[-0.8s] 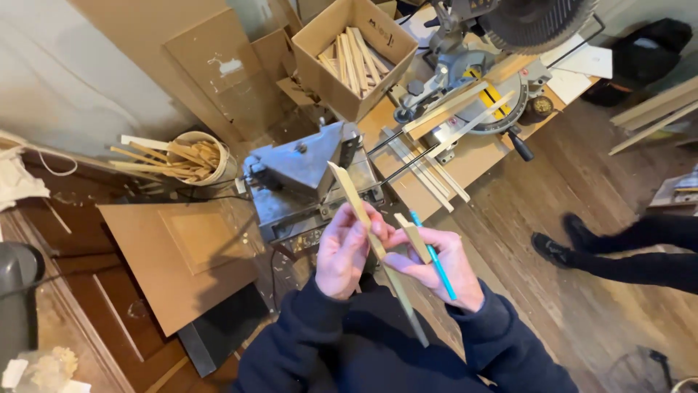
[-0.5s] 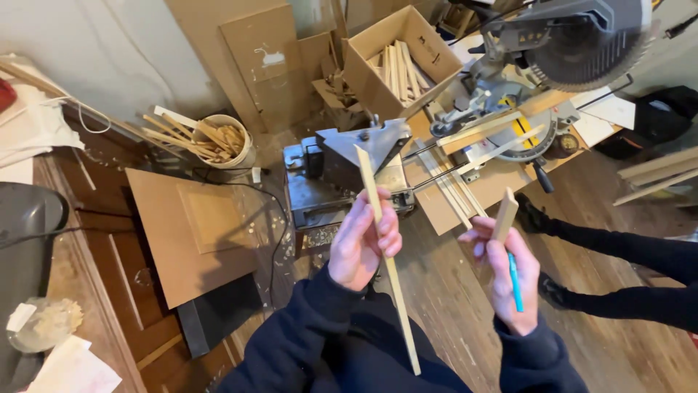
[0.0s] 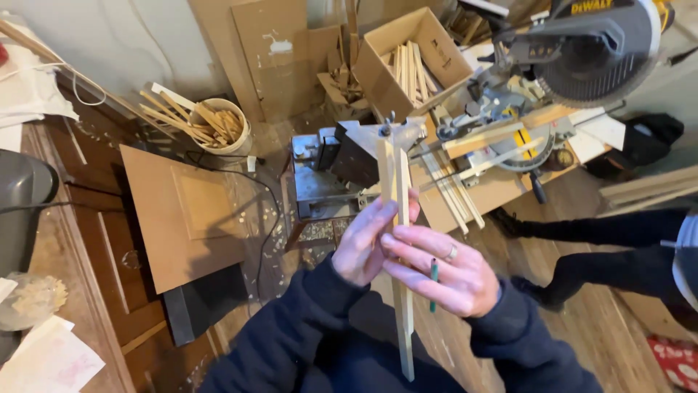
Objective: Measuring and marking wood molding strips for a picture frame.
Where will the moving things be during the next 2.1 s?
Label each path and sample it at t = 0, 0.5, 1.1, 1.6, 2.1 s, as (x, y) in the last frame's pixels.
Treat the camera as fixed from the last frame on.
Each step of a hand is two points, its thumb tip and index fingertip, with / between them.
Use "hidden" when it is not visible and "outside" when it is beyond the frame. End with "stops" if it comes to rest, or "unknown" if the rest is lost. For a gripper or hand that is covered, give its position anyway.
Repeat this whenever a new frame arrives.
long mitered wood molding strip: (395, 258) (386, 243) (361, 222) (371, 238) (366, 260)
second mitered wood molding strip: (405, 240) (411, 249) (376, 231) (381, 242) (376, 260)
teal pencil: (434, 284) (452, 277) (427, 280) (435, 296) (442, 312)
left hand: (388, 203)/(409, 194) (382, 206)/(392, 196) (353, 217)/(364, 194) (366, 239)/(383, 228) (367, 268)/(386, 259)
right hand: (413, 267)/(393, 255) (408, 257)/(419, 231) (379, 255)/(396, 234) (382, 267)/(406, 253) (384, 285)/(409, 276)

